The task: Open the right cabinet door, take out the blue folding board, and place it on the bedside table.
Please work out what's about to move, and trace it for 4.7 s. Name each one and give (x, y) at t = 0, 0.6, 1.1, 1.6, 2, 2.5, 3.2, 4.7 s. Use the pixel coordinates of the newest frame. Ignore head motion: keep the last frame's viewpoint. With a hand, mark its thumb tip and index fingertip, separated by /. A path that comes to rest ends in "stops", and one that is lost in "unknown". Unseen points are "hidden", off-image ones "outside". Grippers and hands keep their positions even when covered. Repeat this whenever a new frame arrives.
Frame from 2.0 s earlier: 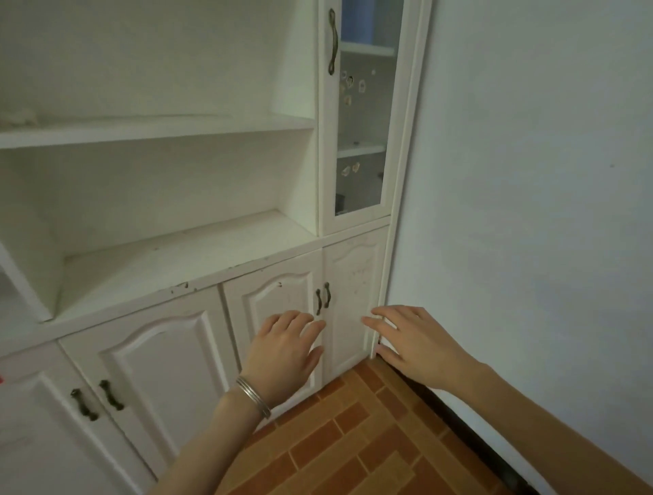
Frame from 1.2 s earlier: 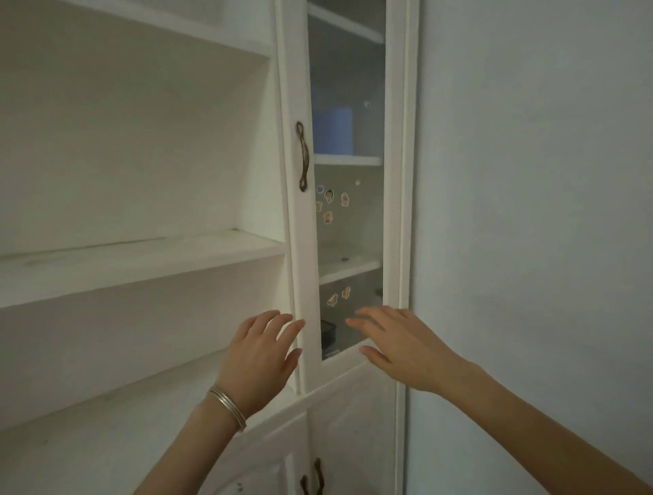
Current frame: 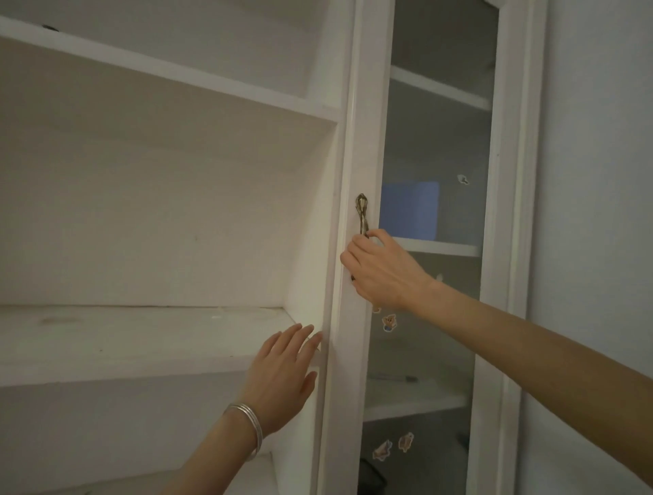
white-framed glass cabinet door: (428, 237) (464, 229) (536, 236) outside outside outside (641, 286) (641, 286)
blue folding board: (410, 210) (410, 210) (410, 210) (410, 210) (410, 210) (410, 210) (410, 210) (428, 208)
left hand: (312, 382)/(316, 341) (364, 393)/(368, 344) (397, 456)/(414, 391) outside/(491, 452) outside outside outside/(391, 482) (394, 249)/(387, 229)
right hand: (359, 271)/(360, 263) (430, 284)/(406, 256) (496, 301)/(517, 285) outside outside outside (468, 452)/(456, 423) (460, 217)/(460, 202)

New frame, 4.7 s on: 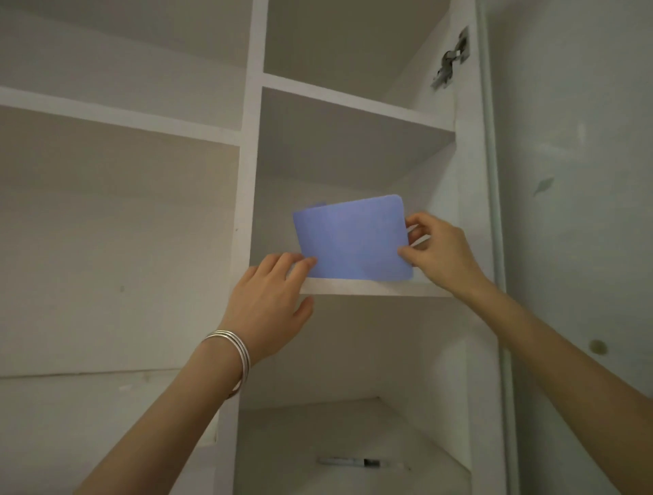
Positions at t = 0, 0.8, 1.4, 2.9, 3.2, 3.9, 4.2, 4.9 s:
blue folding board: (354, 240) outside hidden hidden hidden hidden hidden hidden
left hand: (308, 297)/(308, 269) outside unknown
right hand: (401, 249)/(399, 230) outside unknown

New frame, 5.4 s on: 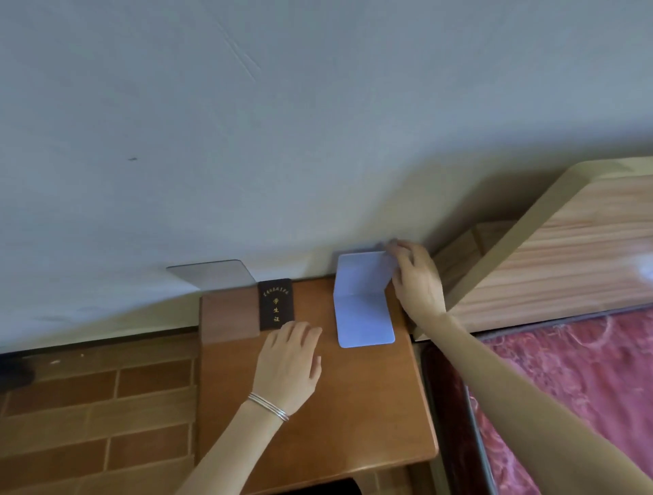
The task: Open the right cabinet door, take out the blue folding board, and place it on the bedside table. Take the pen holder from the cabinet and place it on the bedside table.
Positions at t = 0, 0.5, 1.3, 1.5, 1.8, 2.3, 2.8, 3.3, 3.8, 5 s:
blue folding board: (363, 296) (362, 291) (373, 269) (370, 269) (370, 268) (373, 277) (373, 277) hidden hidden hidden
left hand: (316, 370)/(316, 340) (321, 394)/(305, 354) (313, 388)/(305, 353) (313, 388)/(305, 353) (313, 387)/(305, 352) (317, 364)/(320, 347) outside unknown
right hand: (403, 272)/(392, 251) (352, 347)/(347, 325) (360, 320)/(361, 295) (359, 318)/(359, 294) (356, 321)/(360, 293) (369, 331)/(361, 305) outside unknown

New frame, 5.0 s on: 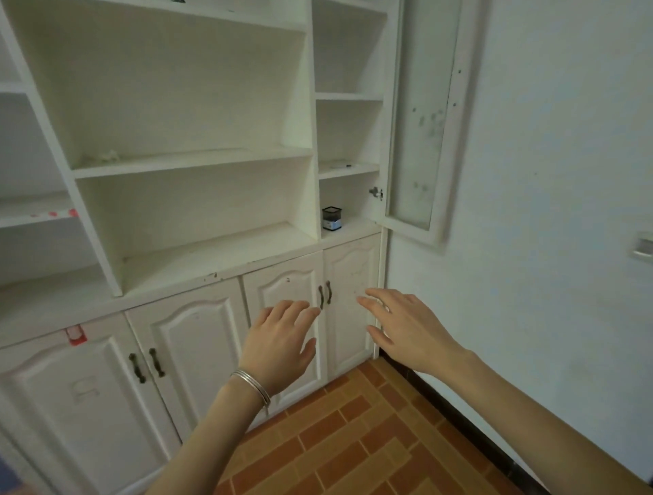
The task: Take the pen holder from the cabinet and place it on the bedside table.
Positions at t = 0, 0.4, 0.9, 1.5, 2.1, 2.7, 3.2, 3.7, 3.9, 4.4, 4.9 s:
black mesh pen holder: (332, 218) (332, 218) (332, 218) (332, 218) (332, 218) (334, 220) (338, 230) (341, 283) (338, 312) (306, 490) outside
left hand: (312, 349)/(313, 316) (366, 291)/(367, 269) (380, 271)/(381, 254) (354, 231)/(353, 223) (342, 229)/(340, 221) (338, 232)/(330, 226) (348, 234)/(329, 232) (362, 283)/(336, 291) (363, 316)/(330, 322) (340, 456)/outside outside
right hand: (369, 323)/(358, 295) (407, 276)/(398, 256) (421, 256)/(415, 246) (377, 225)/(374, 219) (352, 211)/(346, 206) (340, 212)/(337, 213) (343, 219)/(339, 219) (346, 261)/(343, 262) (345, 290)/(339, 290) (318, 449)/(307, 457) outside

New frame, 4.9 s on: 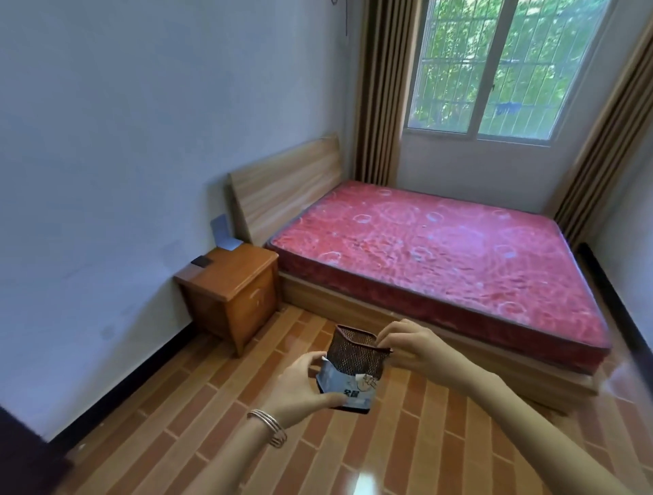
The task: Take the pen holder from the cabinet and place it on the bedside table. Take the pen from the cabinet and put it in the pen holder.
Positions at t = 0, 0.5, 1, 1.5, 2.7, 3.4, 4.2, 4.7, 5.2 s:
black mesh pen holder: (352, 369) (288, 276) (259, 241) (260, 208) (217, 224) (210, 241) (207, 231) (207, 231) hidden
left hand: (350, 399)/(332, 354) (281, 278)/(270, 255) (250, 239)/(249, 233) (257, 212)/(252, 208) (212, 235)/(202, 230) (240, 270)/(219, 263) (224, 251)/(216, 254) (240, 200)/(237, 197) (314, 196)/(321, 193)
right hand: (380, 362)/(377, 353) (305, 267)/(302, 264) (270, 235)/(267, 234) (268, 207)/(266, 207) (226, 224)/(225, 223) (219, 242)/(218, 241) (218, 232)/(211, 228) (256, 195)/(253, 188) (327, 205)/(337, 198)

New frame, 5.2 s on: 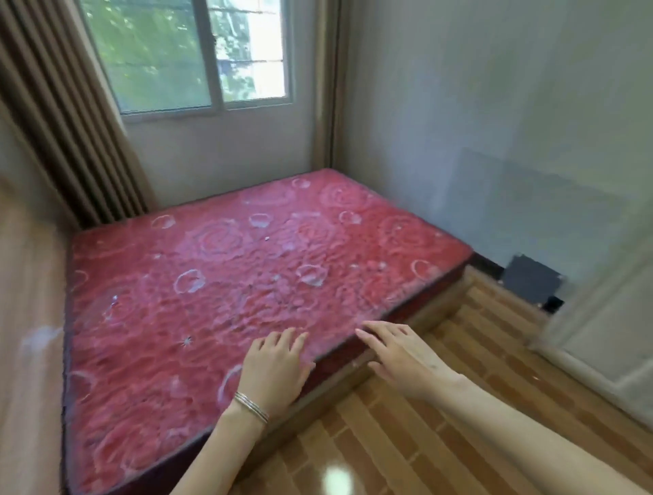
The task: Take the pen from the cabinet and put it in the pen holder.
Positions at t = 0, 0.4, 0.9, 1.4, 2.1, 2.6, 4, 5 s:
left hand: (307, 374)/(299, 347) outside outside outside unknown
right hand: (372, 368)/(360, 333) outside outside outside unknown

